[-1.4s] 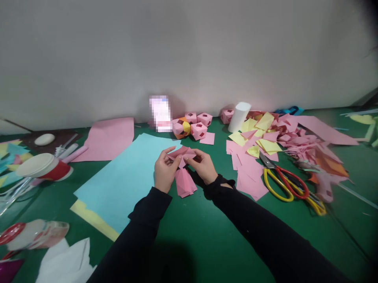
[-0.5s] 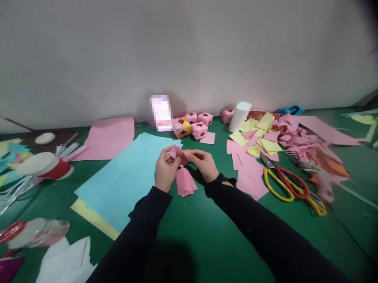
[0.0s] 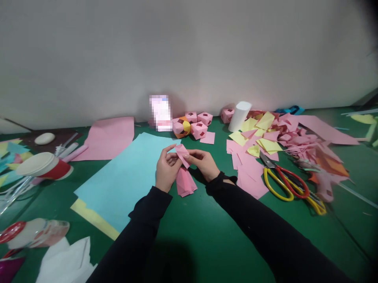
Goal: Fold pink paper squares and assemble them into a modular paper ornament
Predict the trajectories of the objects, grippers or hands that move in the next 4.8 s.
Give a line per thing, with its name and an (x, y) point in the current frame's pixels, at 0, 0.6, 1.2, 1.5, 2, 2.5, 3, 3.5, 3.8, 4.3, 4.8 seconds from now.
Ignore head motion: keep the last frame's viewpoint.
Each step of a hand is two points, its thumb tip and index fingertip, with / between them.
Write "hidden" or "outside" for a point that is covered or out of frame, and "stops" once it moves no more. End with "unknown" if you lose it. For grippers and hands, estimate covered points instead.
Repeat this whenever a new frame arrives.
folded pink paper piece: (182, 154) (187, 152) (187, 153) (190, 156) (191, 157) (190, 158) (189, 161) (188, 162) (186, 160) (185, 165) (182, 165)
left hand: (184, 157)/(176, 146) (183, 155)/(178, 147) (186, 155)/(178, 148) (189, 158)/(181, 148) (189, 160)/(184, 151) (188, 158)/(185, 154) (182, 154)/(184, 159) (184, 156)/(184, 160) (180, 154)/(181, 158) (183, 155)/(183, 161) (180, 153)/(180, 158)
right hand: (184, 156)/(184, 153) (188, 151)/(188, 153) (187, 152)/(188, 154) (188, 151)/(187, 153) (188, 151)/(189, 154) (187, 152)/(188, 155) (184, 155)/(186, 158) (188, 150)/(189, 157) (186, 151)/(187, 158) (183, 156)/(187, 162) (181, 158)/(186, 163)

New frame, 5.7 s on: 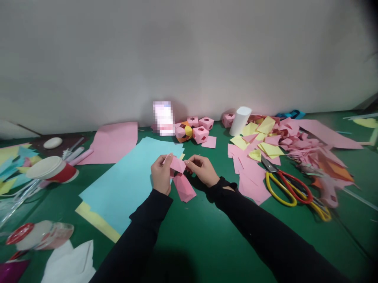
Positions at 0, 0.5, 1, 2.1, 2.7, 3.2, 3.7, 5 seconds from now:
folded pink paper piece: (178, 164) (189, 162) (187, 157) (181, 180) hidden hidden hidden hidden
stack of folded pink papers: (185, 189) (185, 189) (185, 189) (185, 189) (181, 191) (191, 166) (189, 162) (190, 171)
folded pink paper piece: hidden hidden hidden (171, 176) (171, 176) (170, 171) (171, 170) (180, 161)
left hand: (172, 154)/(173, 160) (183, 158)/(181, 163) (178, 155)/(180, 161) (170, 153)/(179, 159) (150, 148)/(158, 150) (175, 162)/(170, 164) (176, 161)/(169, 166) (182, 160)/(180, 157)
right hand: (184, 161)/(188, 168) (196, 150)/(196, 155) (194, 153)/(194, 150) (181, 185)/(181, 175) (182, 208)/(170, 170) (187, 177)/(188, 149) (184, 168)/(184, 173) (194, 164)/(187, 156)

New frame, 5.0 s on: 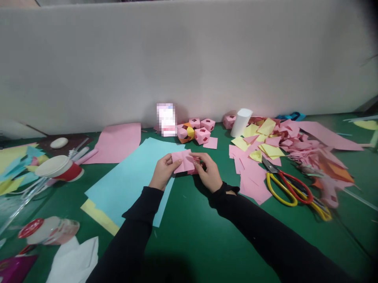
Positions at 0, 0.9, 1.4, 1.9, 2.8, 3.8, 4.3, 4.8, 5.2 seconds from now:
left hand: (185, 160)/(182, 157) (184, 163)/(187, 160) (189, 167)/(188, 162) (190, 168)/(186, 164) (192, 172)/(188, 164) (190, 166)/(188, 160) (191, 169)/(188, 157) (187, 164)/(183, 155) (189, 165)/(185, 157)
right hand: (196, 164)/(189, 155) (188, 162)/(192, 166) (188, 163)/(191, 155) (188, 163)/(189, 166) (189, 164)/(189, 165) (190, 161)/(190, 161) (187, 165)/(189, 165) (188, 164)/(190, 165) (190, 162)/(192, 164)

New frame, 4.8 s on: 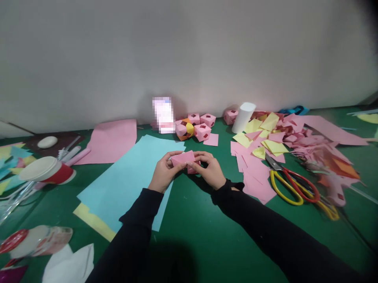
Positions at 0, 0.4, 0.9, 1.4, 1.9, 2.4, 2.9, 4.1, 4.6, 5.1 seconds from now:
folded pink paper piece: (183, 159) (184, 159) (182, 160) (182, 160) (181, 155) (186, 153) (194, 159) hidden hidden hidden
left hand: (187, 164)/(182, 153) (189, 165)/(184, 156) (189, 166)/(185, 156) (190, 165)/(184, 156) (186, 161)/(180, 154) (190, 163)/(183, 149) (192, 169)/(195, 161) (199, 181)/(196, 155) (199, 181)/(192, 149) (196, 175)/(188, 146)
right hand: (188, 163)/(190, 164) (190, 161)/(192, 163) (190, 160)/(191, 164) (193, 158)/(193, 166) (199, 153)/(195, 152) (195, 154)/(195, 152) (200, 151)/(201, 148) (197, 161)/(198, 161) (197, 154)/(200, 166) (199, 149)/(195, 155)

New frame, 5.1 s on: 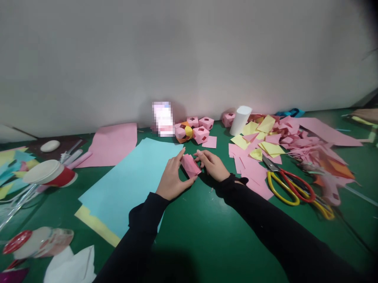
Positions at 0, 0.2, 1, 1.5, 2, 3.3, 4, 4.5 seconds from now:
stack of folded pink papers: (191, 166) (191, 163) (192, 158) (200, 162) (200, 165) (192, 154) (191, 156) (190, 158)
left hand: (195, 176)/(187, 148) (194, 174)/(186, 146) (193, 164)/(191, 171) (197, 172)/(197, 176) (197, 172)/(198, 176) (190, 161)/(192, 169) (189, 161)/(184, 156) (182, 160)/(183, 160)
right hand: (198, 151)/(195, 157) (194, 154)/(191, 157) (193, 161)/(194, 161) (190, 164)/(193, 166) (189, 166)/(190, 166) (195, 158)/(195, 155) (193, 160)/(193, 157) (192, 161)/(192, 158)

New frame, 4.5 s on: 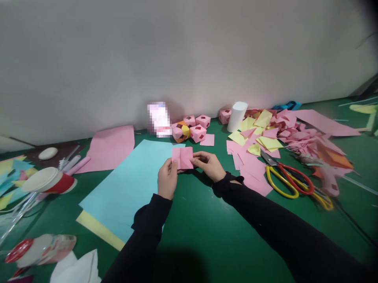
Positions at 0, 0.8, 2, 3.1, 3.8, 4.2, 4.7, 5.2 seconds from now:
stack of folded pink papers: (187, 158) (195, 154) stops
pair of folded pink paper modules: (177, 157) (175, 158) (179, 161) stops
right hand: (190, 160)/(190, 158) (196, 158)/(198, 146) (188, 162)/(188, 163) (185, 165)/(190, 168) (185, 168)/(191, 169) (185, 168)/(190, 168) (186, 163)/(190, 166) (186, 163)/(191, 166)

